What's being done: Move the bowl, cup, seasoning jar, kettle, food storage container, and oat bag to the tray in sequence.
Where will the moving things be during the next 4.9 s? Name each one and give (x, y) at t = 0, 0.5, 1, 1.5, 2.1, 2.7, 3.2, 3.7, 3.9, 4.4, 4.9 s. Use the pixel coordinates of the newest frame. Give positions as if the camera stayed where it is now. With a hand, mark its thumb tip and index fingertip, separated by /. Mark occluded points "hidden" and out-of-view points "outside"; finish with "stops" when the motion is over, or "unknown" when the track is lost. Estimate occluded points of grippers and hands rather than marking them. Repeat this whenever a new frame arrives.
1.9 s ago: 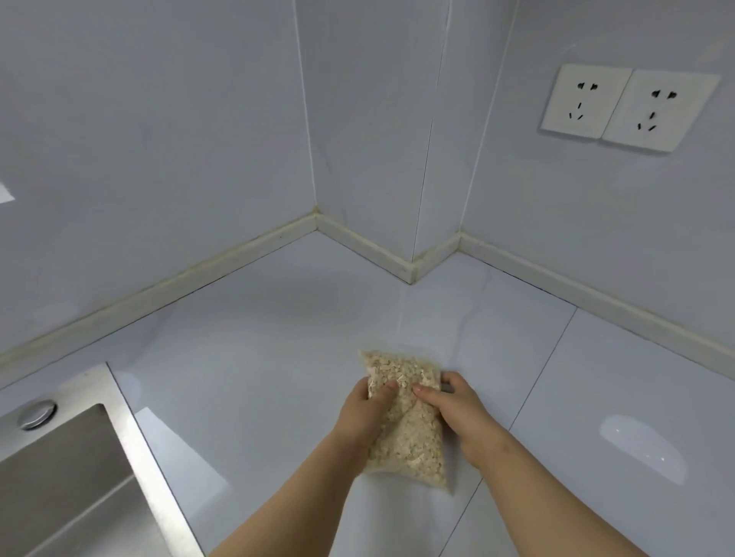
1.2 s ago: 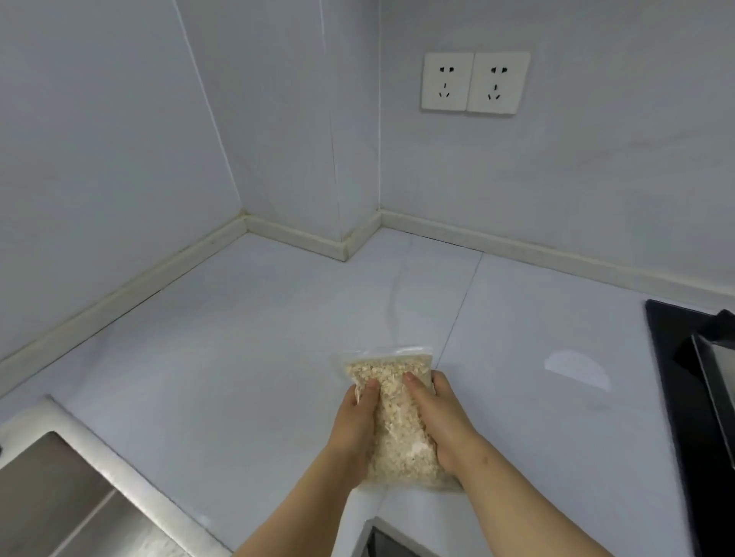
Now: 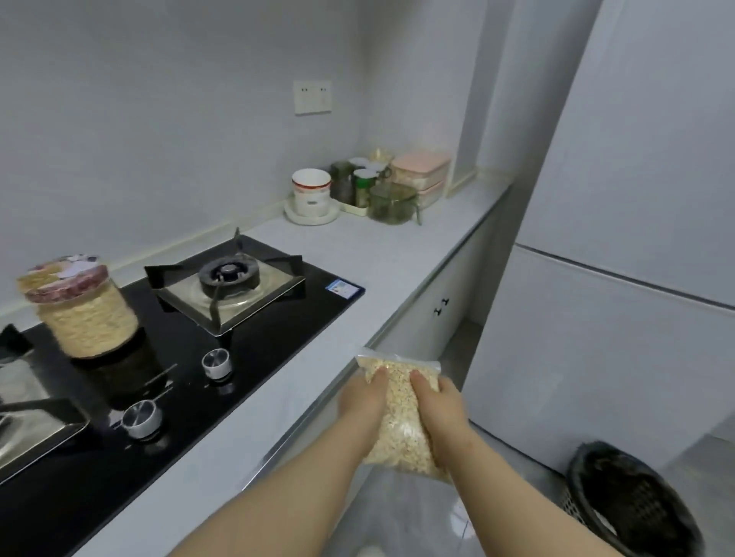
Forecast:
clear zip bag of oats: (401, 413) (422, 265) (396, 189) (398, 120) (399, 112) (399, 132) (397, 153) (400, 145) (397, 155) (398, 150) (397, 160)
left hand: (382, 364)/(381, 377) (407, 235)/(407, 249) (381, 170)/(377, 182) (382, 108)/(377, 115) (381, 108)/(378, 108) (384, 166)/(380, 166) stops
right hand: (413, 371)/(420, 374) (432, 232)/(436, 241) (399, 169)/(396, 177) (399, 109)/(393, 113) (397, 109)/(396, 106) (395, 127)/(397, 127) (399, 145)/(397, 146) (403, 136)/(408, 139) (402, 148)/(400, 149) (402, 145)/(405, 144) (402, 152)/(398, 154)

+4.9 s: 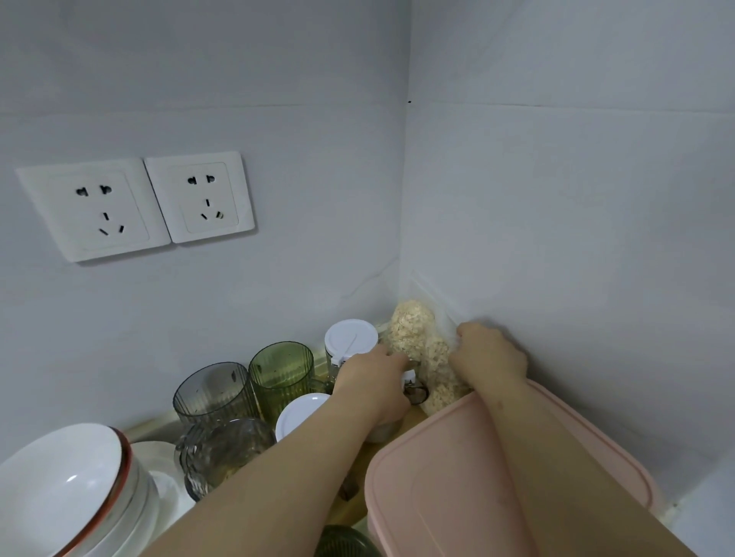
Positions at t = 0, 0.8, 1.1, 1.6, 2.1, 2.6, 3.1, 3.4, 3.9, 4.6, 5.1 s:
clear zip bag of oats: (444, 373) (443, 371) (443, 387) (437, 390) stops
left hand: (401, 385)/(397, 364) (398, 389)/(397, 363) (398, 388)/(395, 363) (400, 386)/(394, 366) (351, 339)/(346, 324) (143, 487)/(146, 498) unknown
right hand: (469, 347)/(460, 340) (474, 337)/(464, 331) (435, 348)/(426, 361) (442, 359)/(439, 376) (374, 337)/(385, 314) (216, 447)/(195, 456) unknown

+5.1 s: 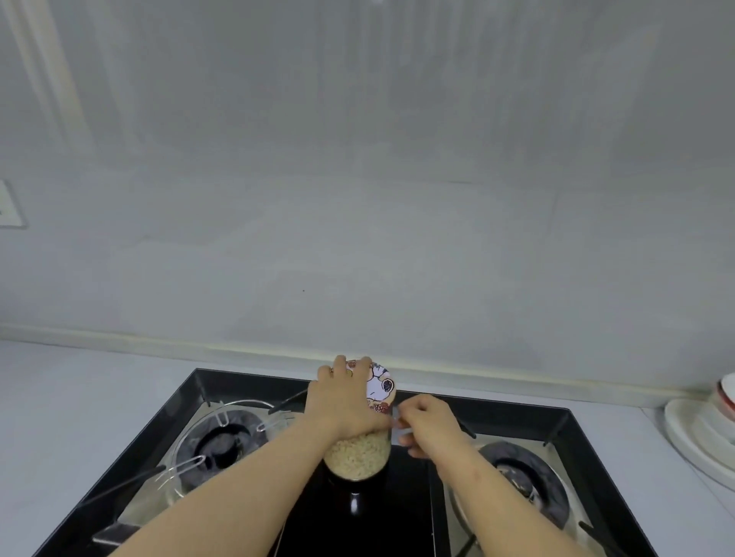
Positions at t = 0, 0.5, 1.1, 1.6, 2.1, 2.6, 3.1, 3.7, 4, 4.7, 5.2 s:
oat jar with patterned lid: (361, 423) (360, 422) (351, 429) (394, 361) (423, 320) (577, 367) outside outside outside outside outside
left hand: (396, 413)/(367, 353) (388, 408)/(370, 353) (370, 418)/(357, 353) (420, 362)/(380, 278) (466, 333)/(399, 281) (677, 399)/(559, 310) outside outside outside outside outside
right hand: (406, 412)/(394, 412) (405, 408)/(393, 411) (418, 405)/(408, 405) (434, 347)/(394, 373) (470, 323)/(431, 340) (672, 304)/(594, 314) outside outside outside outside outside

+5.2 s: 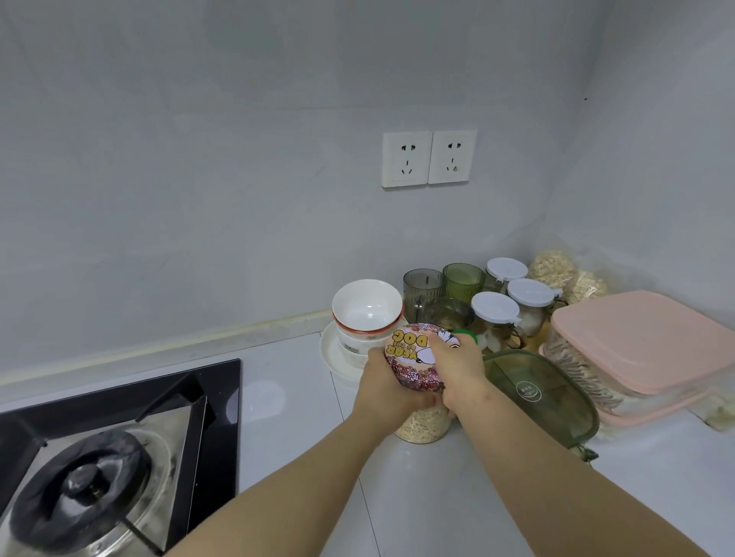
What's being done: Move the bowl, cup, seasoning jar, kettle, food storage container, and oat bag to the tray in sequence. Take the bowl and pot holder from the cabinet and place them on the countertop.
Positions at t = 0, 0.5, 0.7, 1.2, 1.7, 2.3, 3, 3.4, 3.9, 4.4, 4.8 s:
left hand: (443, 399)/(401, 348) (443, 390)/(427, 349) (444, 387)/(426, 348) (441, 399)/(429, 343) (458, 344)/(457, 312) (531, 526)/(540, 507) unknown
right hand: (431, 336)/(436, 334) (457, 412)/(457, 384) (481, 404)/(468, 371) (467, 387)/(472, 373) (523, 379)/(519, 371) outside unknown

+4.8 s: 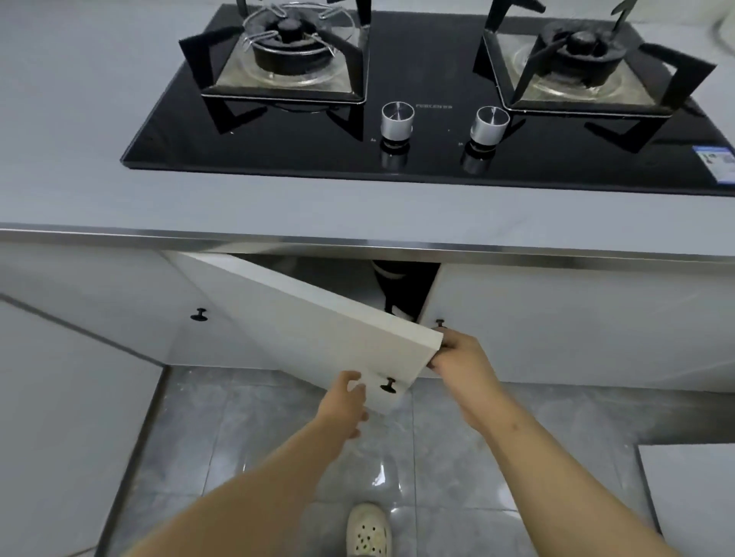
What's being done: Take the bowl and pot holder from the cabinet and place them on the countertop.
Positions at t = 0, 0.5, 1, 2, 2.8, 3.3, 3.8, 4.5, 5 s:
white cabinet door with black knob: (316, 333) (298, 359) (249, 367) (164, 369) stops
white cabinet door with black knob: (551, 325) (551, 325) (551, 325) (527, 333) (552, 377) (648, 428) (636, 375) stops
left hand: (360, 384)/(363, 373) (198, 461)/(190, 401) (5, 526)/(29, 479) (443, 290)/(444, 273) (519, 511)/(547, 494) outside outside/(699, 547) (425, 348)/(436, 346) (393, 270)/(384, 272)
right hand: (426, 357)/(403, 348) outside/(235, 547) outside (537, 369)/(527, 360) (594, 450)/(597, 431) outside outside (518, 388)/(516, 391) (457, 325)/(456, 329)

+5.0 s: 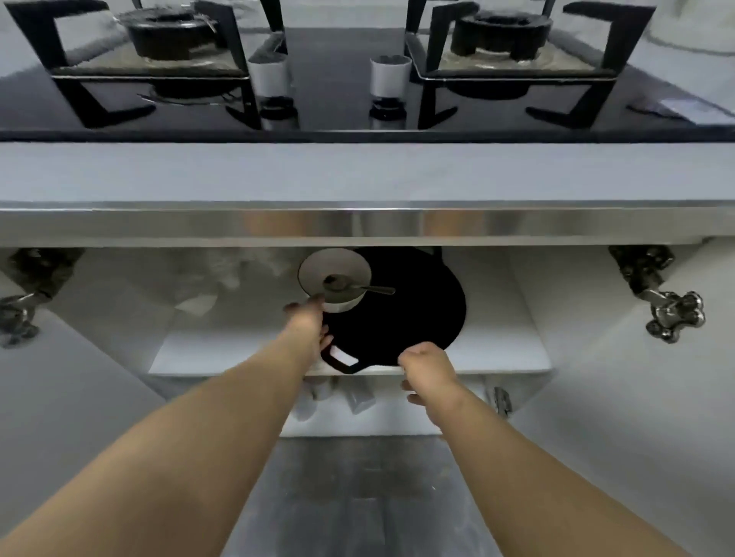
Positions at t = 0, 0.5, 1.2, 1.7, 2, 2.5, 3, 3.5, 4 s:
white dark-rimmed bowl with spoon: (334, 279) (340, 295) (102, 390) hidden hidden outside outside outside outside
left hand: (324, 294)/(316, 301) (336, 317)/(336, 309) outside unknown
right hand: (403, 358)/(400, 363) (415, 358)/(406, 348) (163, 366)/(161, 358) unknown

